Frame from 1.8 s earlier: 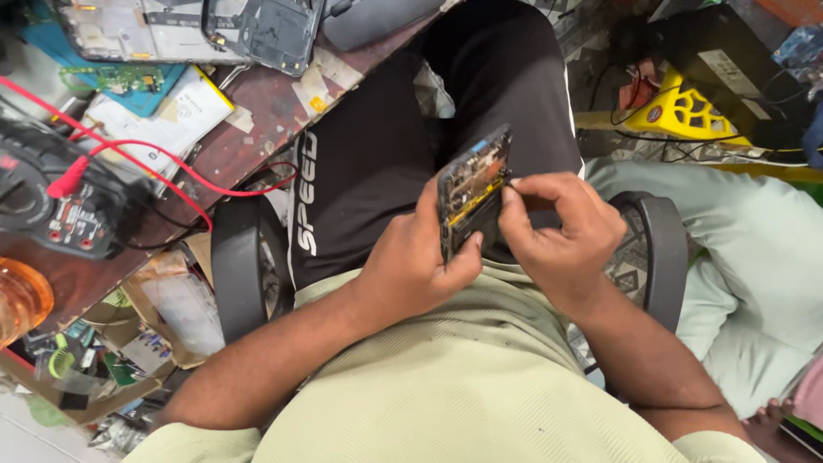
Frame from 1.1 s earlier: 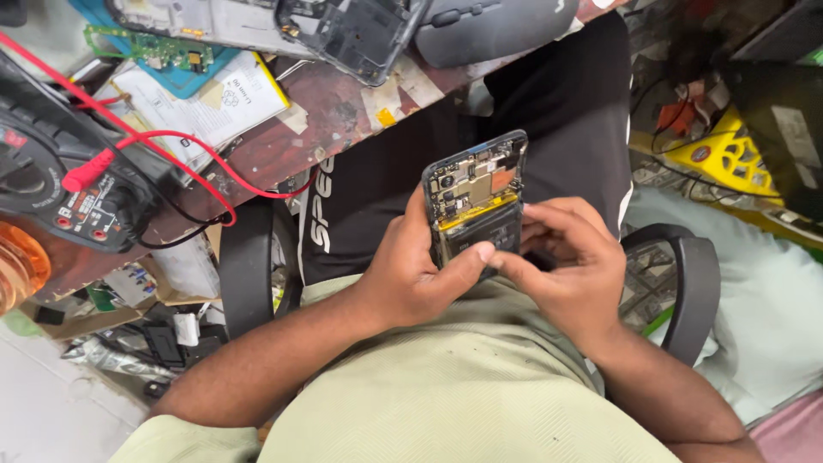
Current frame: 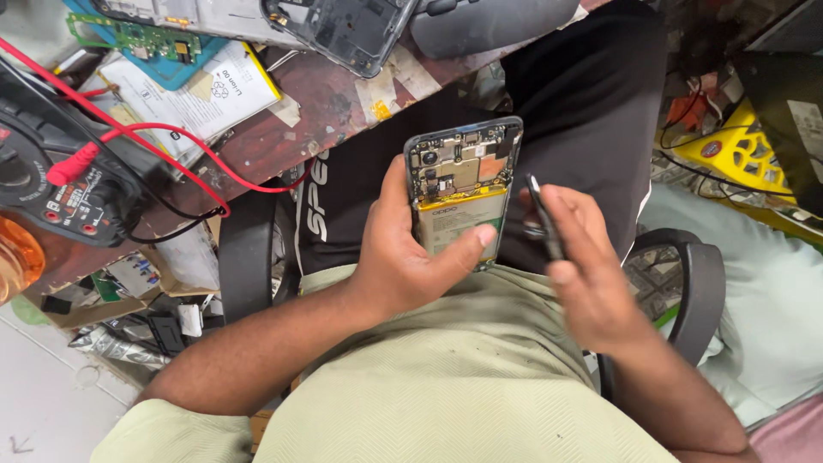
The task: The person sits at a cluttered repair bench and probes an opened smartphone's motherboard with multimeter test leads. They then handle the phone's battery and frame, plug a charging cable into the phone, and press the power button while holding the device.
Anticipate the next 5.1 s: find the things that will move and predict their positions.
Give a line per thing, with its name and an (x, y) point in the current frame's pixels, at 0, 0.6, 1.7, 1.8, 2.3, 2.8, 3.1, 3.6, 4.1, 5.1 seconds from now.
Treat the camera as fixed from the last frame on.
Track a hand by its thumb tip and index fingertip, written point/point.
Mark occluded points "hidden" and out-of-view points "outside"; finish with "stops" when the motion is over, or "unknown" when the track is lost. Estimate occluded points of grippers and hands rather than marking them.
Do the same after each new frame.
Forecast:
opened smartphone: (460, 195) (464, 204) (477, 226) (472, 226) (455, 219) (446, 209) (450, 215) (447, 212) (437, 212) (365, 222)
black phone battery: (544, 221) (532, 234) (542, 246) (542, 247) (534, 246) (516, 258) (520, 256) (518, 259) (500, 254) (416, 222)
left hand: (482, 234)/(459, 162) (494, 240)/(460, 186) (494, 241)/(482, 208) (492, 241)/(477, 209) (480, 229)/(461, 222) (464, 218)/(459, 209) (467, 218)/(462, 194) (467, 214)/(467, 197) (458, 217)/(451, 199) (362, 198)/(351, 180)
right hand: (563, 261)/(554, 185) (508, 261)/(545, 194) (500, 271)/(559, 209) (497, 271)/(560, 212) (491, 269)/(552, 215) (492, 277)/(550, 227) (504, 274)/(568, 209) (513, 279)/(576, 215) (532, 256)/(574, 167) outside

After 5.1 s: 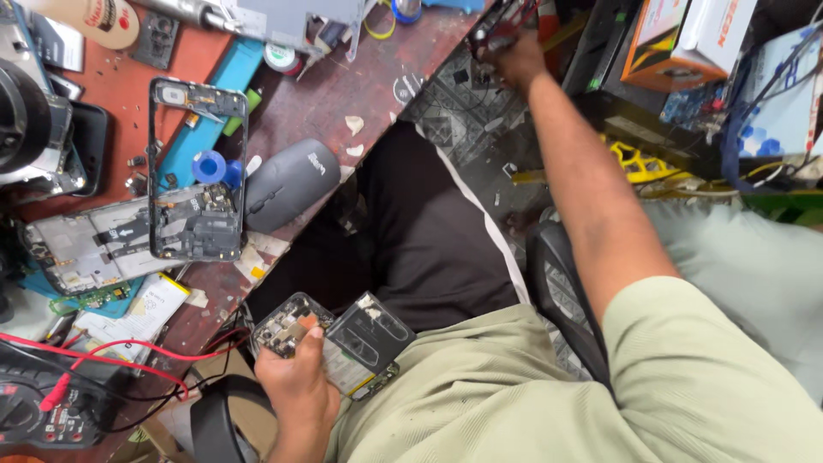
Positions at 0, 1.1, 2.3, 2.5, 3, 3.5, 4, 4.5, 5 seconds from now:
opened smartphone: (327, 350) (364, 105) (376, 108) (376, 105) (380, 107) (381, 110) (368, 102) (367, 100) (382, 116)
black phone battery: (370, 332) (389, 33) (388, 26) (389, 25) (402, 28) (402, 34) (401, 26) (421, 68) (434, 101)
red charging cable: (504, 21) (645, 90) (634, 58) (631, 57) (638, 54) (624, 51) (559, 29) outside outside
left hand: (317, 331)/(304, 320) (302, 54)/(309, 15) (307, 66)/(305, 36) (306, 68)/(303, 36) (314, 68)/(308, 34) (321, 74)/(319, 49) (322, 79)/(301, 54) (341, 76)/(320, 56) (325, 89)/(341, 57)
right hand: (465, 37)/(483, 17) (567, 171)/(609, 160) (510, 141)/(565, 142) (510, 143)/(565, 142) (517, 142)/(571, 144) (509, 146)/(559, 149) (487, 199)/(503, 175) (421, 170)/(378, 73) (419, 131)/(380, 78)

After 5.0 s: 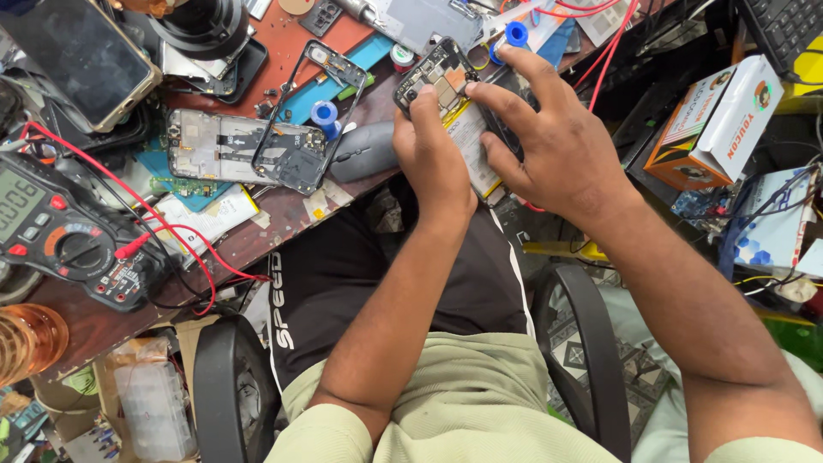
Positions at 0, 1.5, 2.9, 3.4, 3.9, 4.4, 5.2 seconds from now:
opened smartphone: (460, 122) (704, 95) (485, 151) (483, 146) (465, 153) (445, 157) (531, 255)
black phone battery: (507, 118) hidden (539, 167) (541, 170) (526, 167) (493, 134) (593, 221)
red charging cable: (603, 71) (595, 113) (605, 84) (606, 84) (598, 86) (587, 114) (601, 91)
left hand: (424, 91)/(441, 75) (539, 122)/(564, 117) (502, 155)/(501, 131) (501, 151)/(502, 132) (474, 148)/(470, 130) (436, 132)/(428, 116) (565, 250)/(570, 224)
right hand: (486, 140)/(475, 88) (730, 128)/(677, 69) (510, 195)/(536, 137) (510, 199)/(533, 141) (491, 208)/(516, 145) (523, 203)/(541, 144) (539, 222)/(544, 205)

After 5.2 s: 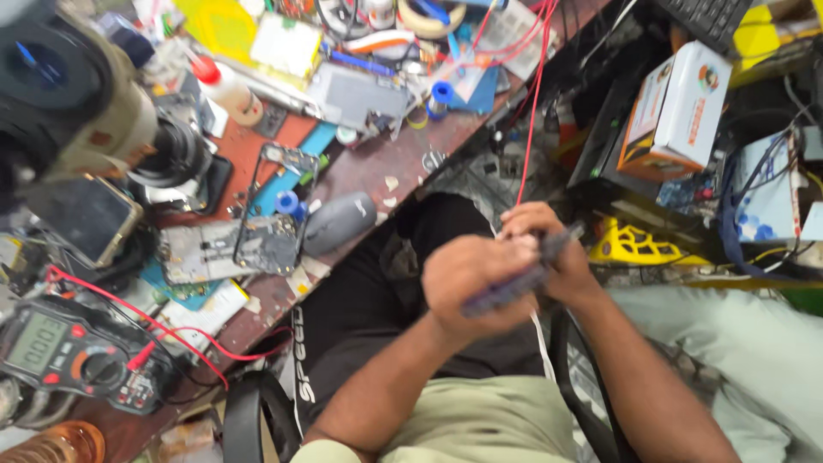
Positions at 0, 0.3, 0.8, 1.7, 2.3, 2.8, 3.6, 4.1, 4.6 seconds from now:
opened smartphone: (508, 286) (580, 310) (587, 308) (545, 287) (551, 325) (533, 344) (510, 333) (480, 337) (481, 317)
black phone battery: (558, 242) (609, 281) (615, 285) (583, 261) (581, 318) (568, 335) (555, 337) (525, 334) (521, 318)
red charging cable: (531, 122) (537, 119) (542, 126) (535, 124) (530, 139) (521, 168) (512, 244) (475, 243) (484, 231)
left hand: (527, 280)/(523, 256) (572, 329)/(601, 303) (591, 329)/(618, 311) (569, 304)/(574, 271) (568, 356)/(589, 349) (541, 392)/(569, 375) (508, 379)/(503, 382) (478, 382)/(474, 386) (472, 370)/(462, 373)
right hand: (518, 248)/(517, 231) (552, 259)/(550, 245) (572, 266)/(565, 251) (534, 270)/(528, 230) (556, 255)/(525, 239) (529, 286)/(505, 253) (514, 281)/(510, 234) (484, 285)/(477, 237) (494, 269)/(500, 230)

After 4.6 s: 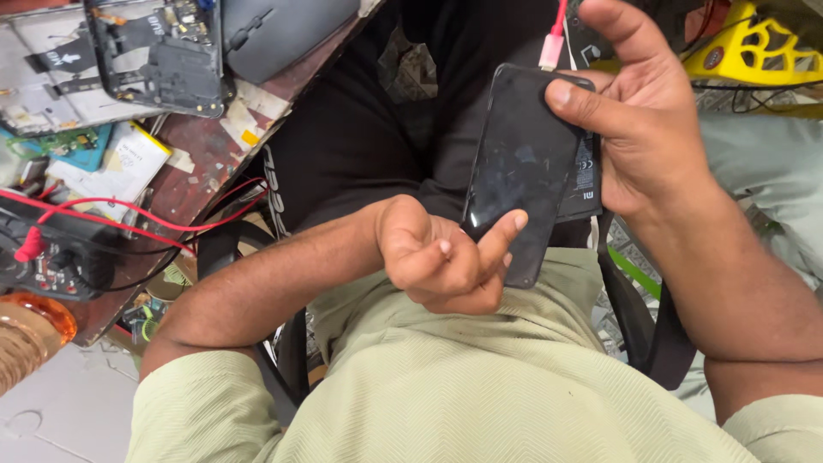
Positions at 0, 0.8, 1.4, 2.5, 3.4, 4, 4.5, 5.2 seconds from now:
opened smartphone: (525, 174) (543, 153) (488, 116) (545, 136) (512, 104) (531, 126) (568, 135) (487, 103)
black phone battery: (583, 174) (584, 159) (540, 110) (584, 146) (570, 120) (581, 152) (593, 158) (538, 98)
red charging cable: (559, 19) outside outside outside outside (601, 8) outside outside
left hand: (502, 249)/(487, 248) (533, 210)/(521, 200) (494, 177)/(472, 180) (539, 186)/(506, 195) (479, 196)/(474, 186) (498, 197)/(474, 203) (546, 193)/(526, 186) (486, 166)/(464, 172)
right hand: (558, 94)/(583, 18) (592, 83)/(618, 21) (517, 31)/outside (600, 62)/(618, 20) (566, 28)/outside (584, 53)/outside (613, 86)/(637, 41) (524, 23)/outside

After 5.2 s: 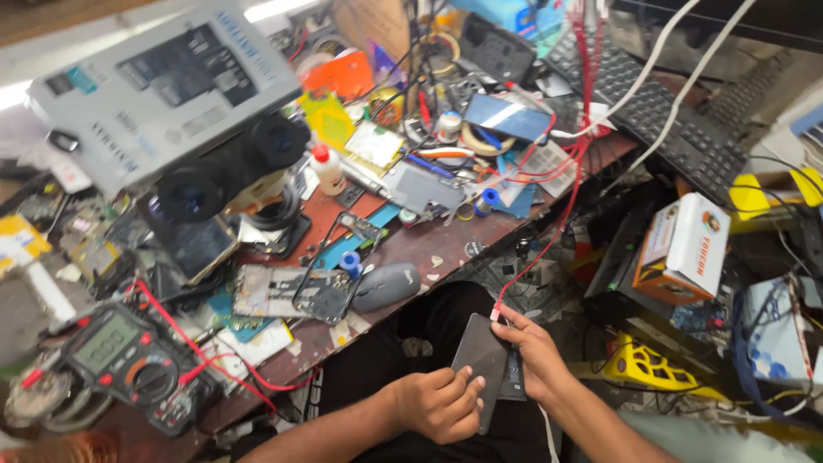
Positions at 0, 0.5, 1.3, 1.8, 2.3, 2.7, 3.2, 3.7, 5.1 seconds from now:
opened smartphone: (478, 367) (484, 368) (485, 382) (489, 416) (504, 420) (508, 430) (508, 433) (505, 434) (530, 425)
black phone battery: (512, 374) (516, 380) (523, 391) (532, 422) (546, 424) (550, 432) (550, 440) hidden hidden
red charging cable: (559, 225) (561, 232) (557, 245) (530, 280) (518, 305) (519, 309) (521, 298) (518, 326) hidden
left hand: (481, 402)/(466, 403) (486, 399)/(470, 403) (494, 457)/(486, 410) (502, 328)/(506, 343) (516, 330)/(526, 339) (516, 335)/(522, 345) (514, 320)/(515, 326) (517, 351)/(512, 357) unknown
right hand: (498, 326)/(492, 306) (502, 328)/(497, 308) (509, 338)/(505, 314) (509, 365)/(521, 314) (518, 368)/(529, 311) (518, 377)/(526, 316) (519, 393)/(536, 321) (522, 425)/(560, 343) (549, 389)/(569, 340)

